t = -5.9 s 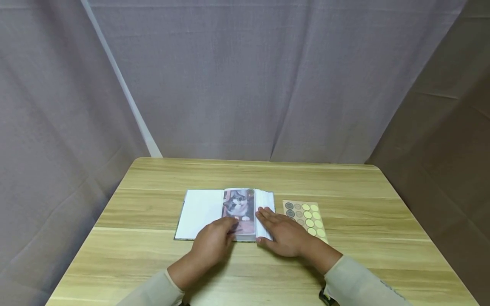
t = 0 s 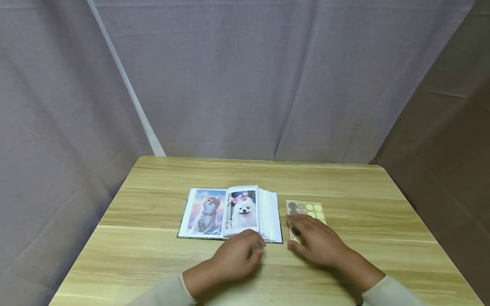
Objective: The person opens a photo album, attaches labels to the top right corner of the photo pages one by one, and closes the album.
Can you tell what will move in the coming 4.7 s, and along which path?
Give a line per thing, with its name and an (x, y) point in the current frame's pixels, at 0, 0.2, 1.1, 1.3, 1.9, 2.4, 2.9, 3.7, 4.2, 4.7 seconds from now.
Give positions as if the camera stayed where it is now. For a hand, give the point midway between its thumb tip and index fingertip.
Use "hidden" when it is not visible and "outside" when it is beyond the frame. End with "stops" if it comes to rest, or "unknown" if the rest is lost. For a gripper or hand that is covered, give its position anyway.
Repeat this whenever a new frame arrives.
left hand: (271, 247) (274, 248) (288, 247) (291, 247) (298, 243) (302, 241) (303, 238) (301, 231) (305, 234) (305, 237)
right hand: (295, 228) (299, 228) (314, 227) (315, 228) (316, 227) (316, 228) (315, 227) (316, 232) stops

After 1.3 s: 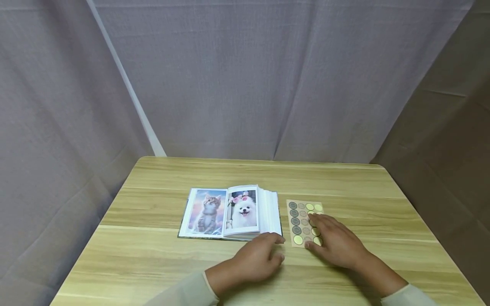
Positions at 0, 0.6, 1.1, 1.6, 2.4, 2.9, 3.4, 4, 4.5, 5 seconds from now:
left hand: (291, 246) (298, 242) (302, 241) (303, 238) (302, 231) (305, 234) (305, 237) stops
right hand: (315, 227) (316, 227) (316, 227) (316, 227) (316, 232) (314, 235) (314, 234) (312, 235) (313, 235) (315, 238)

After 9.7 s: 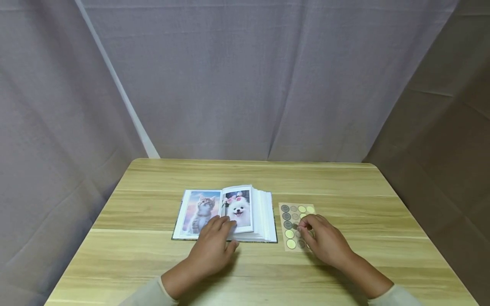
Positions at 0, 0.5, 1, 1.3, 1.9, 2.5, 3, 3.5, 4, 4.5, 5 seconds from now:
dark round sticker: (295, 226) (293, 223) (285, 218) (280, 217) (270, 215) (265, 213) (260, 211) (254, 208) (250, 207) (247, 205) (244, 204)
right hand: (308, 228) (305, 225) (297, 219) (291, 218) (283, 217) (278, 214) (272, 212) (267, 209) (263, 207) (259, 205) (257, 204)

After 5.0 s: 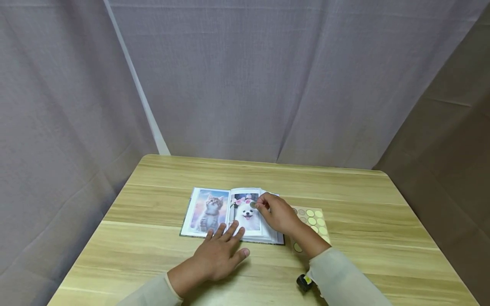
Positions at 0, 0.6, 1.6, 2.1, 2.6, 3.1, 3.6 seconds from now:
dark round sticker: (253, 205) (249, 202) (245, 200) (242, 198) (239, 197) (237, 197) (235, 196)
right hand: (265, 205) (261, 202) (258, 200) (254, 199) (252, 198) (249, 198) (247, 196)

